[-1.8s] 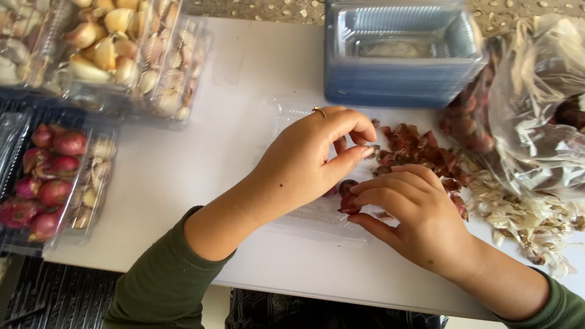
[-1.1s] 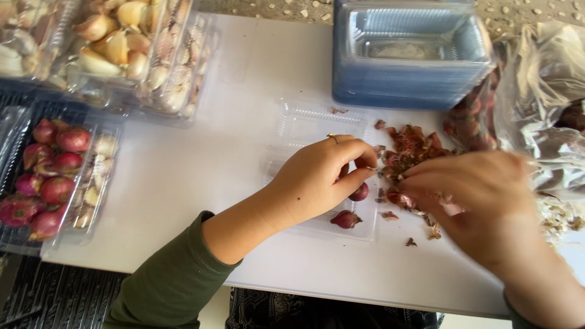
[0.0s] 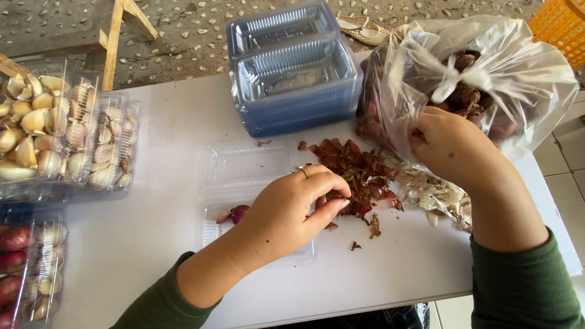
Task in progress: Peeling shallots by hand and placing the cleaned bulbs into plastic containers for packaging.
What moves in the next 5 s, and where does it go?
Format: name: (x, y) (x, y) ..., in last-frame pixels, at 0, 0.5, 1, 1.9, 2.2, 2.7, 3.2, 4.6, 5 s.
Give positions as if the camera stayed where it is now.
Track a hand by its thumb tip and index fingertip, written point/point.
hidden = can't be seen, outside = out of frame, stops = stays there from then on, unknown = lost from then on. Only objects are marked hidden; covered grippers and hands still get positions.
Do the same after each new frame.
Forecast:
round magenta shallot: hidden hidden (395, 160) (325, 180) (323, 175) (324, 173) (323, 171) (325, 173) (326, 178)
knotted clear plastic bag of shallots: (473, 91) (472, 93) (444, 94) stops
left hand: (339, 203)/(344, 199) (340, 203)/(342, 199) (338, 192)/(340, 178) (323, 193)/(326, 170) (328, 190)/(324, 163) (329, 188)/(326, 163) (328, 188)/(318, 164) (321, 186)/(330, 158) (327, 189)/(336, 173)
right hand: (419, 139)/(409, 155) (387, 152)/(399, 122) (385, 182)/(408, 150) (338, 191)/(342, 174) (346, 176)/(352, 172) (347, 176)/(345, 174) (348, 196)/(350, 154) (339, 181)/(342, 172) (353, 170)/(347, 173)

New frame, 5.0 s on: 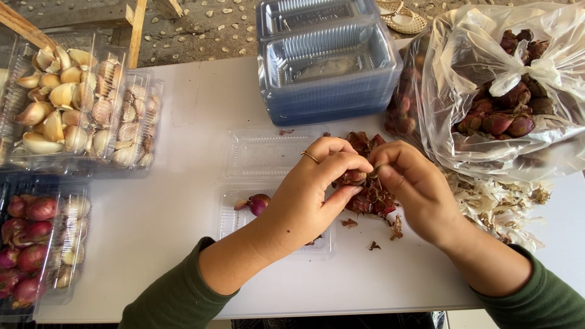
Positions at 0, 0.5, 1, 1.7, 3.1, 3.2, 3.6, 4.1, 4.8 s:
left hand: (354, 187)/(367, 171) (342, 189)/(356, 142) (361, 197)/(359, 158) (352, 187)/(367, 153) (358, 192)/(355, 159) (357, 196)/(362, 163) (345, 201)/(370, 164) (340, 193)/(362, 153) (356, 189)/(357, 160)
right hand: (383, 168)/(376, 171) (374, 178)/(374, 164) (373, 174)/(372, 174) (407, 148)/(405, 148) (387, 168)/(381, 167) (393, 162)/(388, 163) (399, 158)/(394, 158) (372, 188)/(372, 145) (373, 175)/(374, 168)

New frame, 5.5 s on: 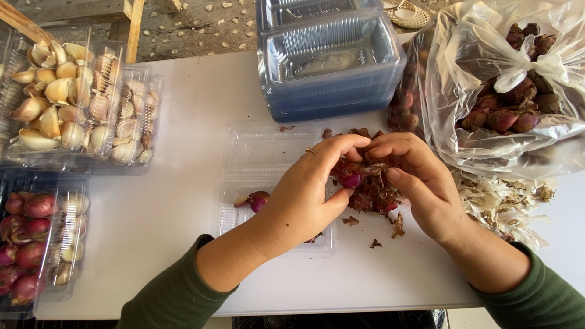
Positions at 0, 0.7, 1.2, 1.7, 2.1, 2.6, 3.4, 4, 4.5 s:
left hand: (347, 188)/(366, 144) (355, 184)/(358, 155) (350, 177)/(357, 151) (350, 185)/(366, 157) (355, 185)/(363, 156) (367, 190)/(357, 167) (367, 182)/(347, 191) (353, 189)/(362, 160) (352, 191)/(362, 164)
right hand: (393, 172)/(375, 155) (377, 171)/(379, 169) (376, 185)/(378, 148) (373, 175)/(373, 172) (383, 166)/(377, 162) (370, 179)/(376, 173) (383, 187)/(379, 190) (374, 177)/(380, 175) (372, 179)/(370, 173)

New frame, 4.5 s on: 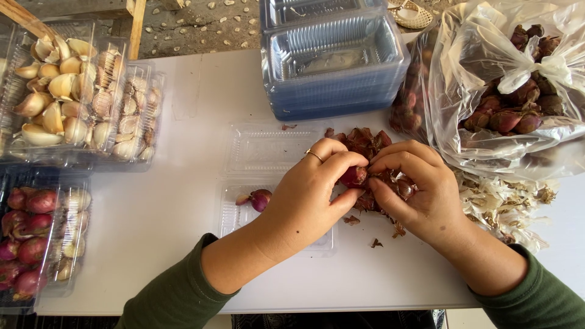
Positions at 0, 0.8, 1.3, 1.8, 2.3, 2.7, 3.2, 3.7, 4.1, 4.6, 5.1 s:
round magenta shallot: (354, 175) (354, 170) (349, 167) (312, 172) (236, 222) (238, 226) (226, 221) (224, 230) hidden hidden hidden
knotted clear plastic bag of shallots: (513, 89) (513, 89) (513, 89) (513, 89) (513, 89) (513, 89) (513, 89) (513, 89) (513, 89) (543, 85) (528, 94)
left hand: (354, 190)/(365, 163) (351, 186)/(363, 160) (342, 182)/(361, 158) (315, 186)/(321, 169) (238, 235)/(246, 215) (235, 232)/(235, 225) (203, 215)/(198, 202) (212, 219)/(210, 211) (256, 213)/(254, 212) (456, 146)/(493, 127) (412, 191)/(423, 180)
right hand: (374, 178)/(372, 172) (384, 168)/(378, 158) (377, 175)/(373, 163) (384, 169)/(382, 166) (380, 174)/(378, 166) (353, 178)/(349, 171) (268, 211)/(264, 198) (228, 232)/(223, 220) (295, 186)/(293, 177) (515, 120)/(498, 110) (493, 148)/(497, 139)

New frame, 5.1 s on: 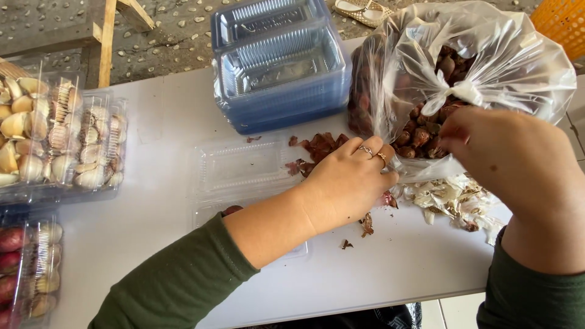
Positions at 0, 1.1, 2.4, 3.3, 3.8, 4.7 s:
oval light purple shallot: hidden (355, 169) (316, 194) (317, 198) stops
left hand: (377, 192)/(387, 180) (354, 186)/(349, 150) (314, 207)/(313, 189) (313, 209)/(321, 189) (317, 209)/(320, 188) (314, 212)/(323, 193)
right hand: (446, 142)/(450, 133) (362, 181)/(354, 151) (335, 193)/(332, 185) (336, 192)/(336, 190) (332, 189)/(331, 191) (340, 191)/(340, 190)

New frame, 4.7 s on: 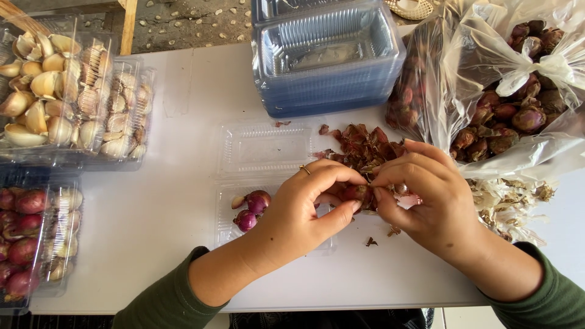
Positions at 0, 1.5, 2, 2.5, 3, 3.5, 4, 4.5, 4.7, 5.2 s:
oval light purple shallot: (357, 194) (358, 189) (360, 196) (352, 189) (347, 186) (351, 176) (352, 180) (325, 185) (282, 207) (269, 229)
left hand: (353, 206)/(365, 186) (357, 210)/(360, 179) (358, 209)/(370, 188) (356, 206)/(359, 184) (356, 202)/(360, 175) (348, 190)/(355, 157) (345, 193)/(361, 163) (323, 197)/(339, 172) (285, 217)/(289, 199) (270, 241)/(262, 214)
right hand: (379, 186)/(379, 185) (376, 189)/(380, 183) (391, 166)/(390, 155) (414, 162)/(392, 151) (373, 189)/(369, 184) (404, 153)/(399, 152) (369, 188)/(373, 170) (391, 161)/(392, 165) (393, 158)/(397, 151) (290, 234)/(281, 215)

